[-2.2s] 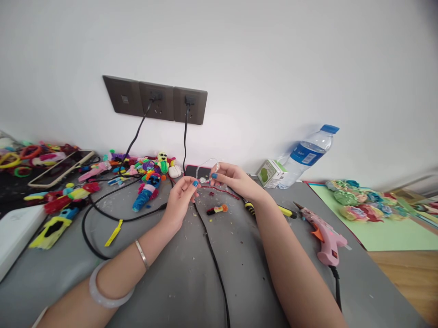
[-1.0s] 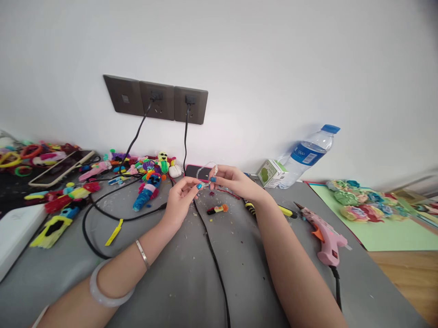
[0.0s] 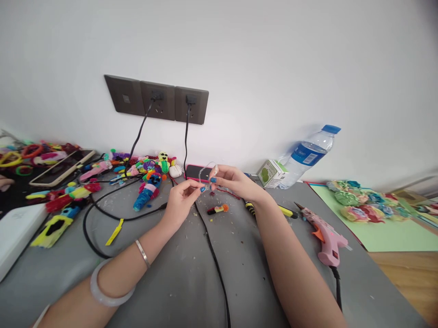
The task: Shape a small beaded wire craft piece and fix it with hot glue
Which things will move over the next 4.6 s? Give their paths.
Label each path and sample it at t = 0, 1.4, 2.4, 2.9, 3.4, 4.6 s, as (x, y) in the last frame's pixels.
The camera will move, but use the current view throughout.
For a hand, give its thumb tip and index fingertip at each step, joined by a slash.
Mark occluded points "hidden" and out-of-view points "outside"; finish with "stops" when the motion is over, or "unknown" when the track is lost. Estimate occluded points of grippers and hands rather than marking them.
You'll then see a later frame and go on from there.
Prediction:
pink hot glue gun: (325, 235) (325, 235) (325, 235) (323, 231) hidden (236, 193)
left hand: (202, 188)/(204, 190) (200, 185)/(200, 185) (196, 186)/(199, 186) (198, 186)/(200, 186) (198, 187)/(200, 186) (194, 182)/(196, 182)
right hand: (211, 179)/(211, 183) (212, 182)/(211, 184) (277, 150)/(268, 160) (321, 220)/(342, 237) unknown

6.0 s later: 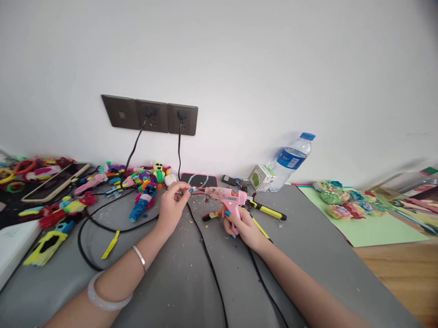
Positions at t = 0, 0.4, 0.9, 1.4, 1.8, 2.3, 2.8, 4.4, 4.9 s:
small grey wire loop craft piece: (198, 182) (197, 182) (198, 181) (197, 181) (198, 181) (197, 181) (198, 182) (205, 185) (208, 187)
pink hot glue gun: (229, 199) (229, 198) (230, 198) (230, 198) (231, 197) (232, 197) (233, 197) (313, 217) (311, 216)
left hand: (189, 190)/(191, 190) (189, 191)/(191, 191) (189, 191)/(191, 191) (189, 190)/(191, 191) (189, 191)/(191, 191) (189, 190)/(191, 191) (189, 191)/(191, 191) (194, 193)/(195, 194) (197, 195)/(199, 196)
right hand: (224, 211)/(229, 224) (224, 210)/(233, 231) (225, 210)/(232, 231) (224, 210)/(233, 233) (224, 210)/(233, 233) (224, 209)/(235, 232) (226, 208)/(229, 223) (314, 213)/(336, 221) (230, 186)/(235, 194)

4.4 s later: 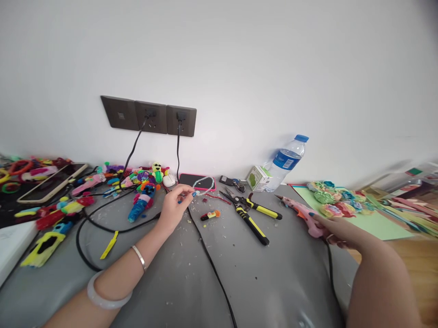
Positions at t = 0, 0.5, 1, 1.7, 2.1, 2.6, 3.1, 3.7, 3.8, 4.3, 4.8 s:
left hand: (192, 193)/(194, 194) (196, 195)/(197, 196) (198, 196)/(199, 197) (191, 188)/(193, 195) (195, 192)/(195, 191) (194, 192)/(193, 191) (194, 190)/(193, 190) (194, 190)/(193, 189) (194, 191)/(192, 190) (197, 192)/(195, 192) (202, 198)/(201, 200)
right hand: (308, 212)/(328, 220) (228, 186)/(232, 194) (219, 184)/(219, 187) (219, 178)/(223, 185) (216, 181)/(218, 185) (215, 181)/(217, 186) (213, 182)/(216, 187) (214, 183)/(216, 187) (214, 183)/(216, 187) (215, 182)/(218, 186) (216, 182)/(220, 186)

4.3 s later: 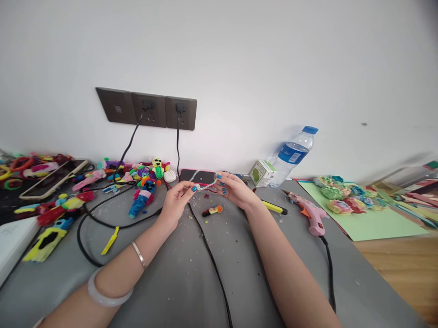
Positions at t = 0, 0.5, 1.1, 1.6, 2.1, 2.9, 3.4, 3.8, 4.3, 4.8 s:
small grey wire loop craft piece: (204, 179) (206, 182) (205, 186) (204, 189) (204, 186) (204, 177) (204, 180) (205, 183) (204, 187) (204, 189)
left hand: (197, 188)/(196, 188) (203, 194)/(202, 196) (208, 200)/(207, 205) (209, 204)/(208, 207) (207, 200)/(206, 203) (198, 188)/(196, 189) (200, 190)/(197, 192) (203, 194)/(200, 197) (207, 199)/(203, 204) (208, 201)/(204, 205)
right hand: (217, 177)/(219, 181) (217, 177)/(222, 182) (212, 179)/(218, 183) (208, 182)/(215, 187) (210, 177)/(217, 184) (214, 173)/(220, 179) (212, 176)/(218, 181) (212, 177)/(220, 182) (209, 181)/(219, 184) (207, 183)/(217, 186)

